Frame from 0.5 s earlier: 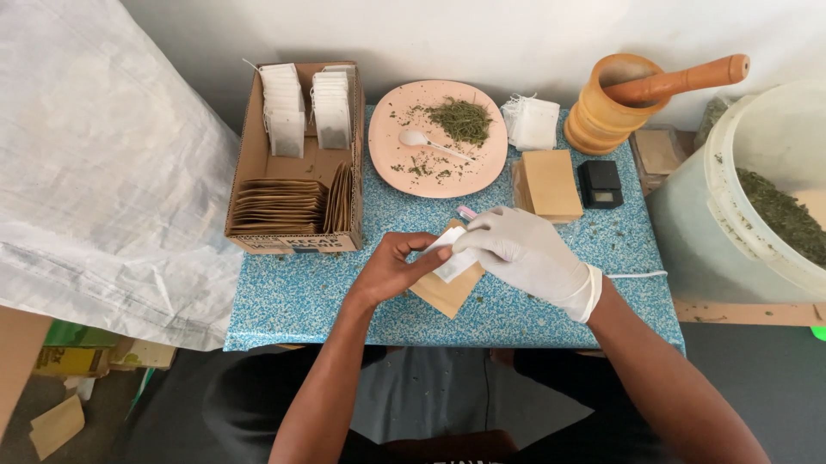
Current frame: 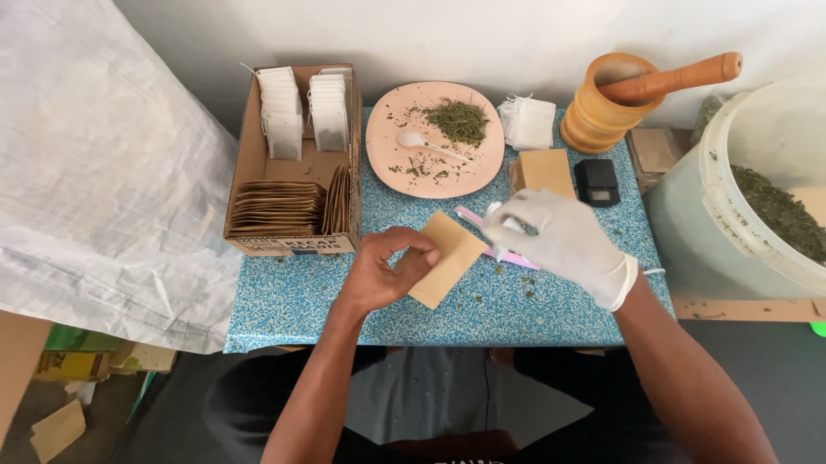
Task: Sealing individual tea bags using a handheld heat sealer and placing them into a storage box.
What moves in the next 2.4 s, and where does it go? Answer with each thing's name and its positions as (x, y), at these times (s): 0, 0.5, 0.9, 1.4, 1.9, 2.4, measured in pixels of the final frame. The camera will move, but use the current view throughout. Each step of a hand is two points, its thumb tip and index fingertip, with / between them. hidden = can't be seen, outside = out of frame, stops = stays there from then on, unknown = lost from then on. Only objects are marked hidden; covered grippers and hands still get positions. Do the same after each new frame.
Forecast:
brown paper sachet: (447, 260) (447, 256) (459, 270) (456, 270) (461, 256) (463, 268)
white tea bag: (498, 238) (474, 274) (479, 289) (487, 289) (494, 289) (476, 303)
left hand: (434, 255)/(439, 254) (462, 252)/(442, 255) (450, 237)/(444, 256) (461, 248)/(446, 257) (476, 298)/(476, 210) (477, 308)/(486, 238)
right hand: (490, 228)/(492, 239) (461, 254)/(464, 256) (450, 251)/(456, 265) (462, 260)/(477, 257) (476, 255)/(469, 251) (476, 262)/(477, 270)

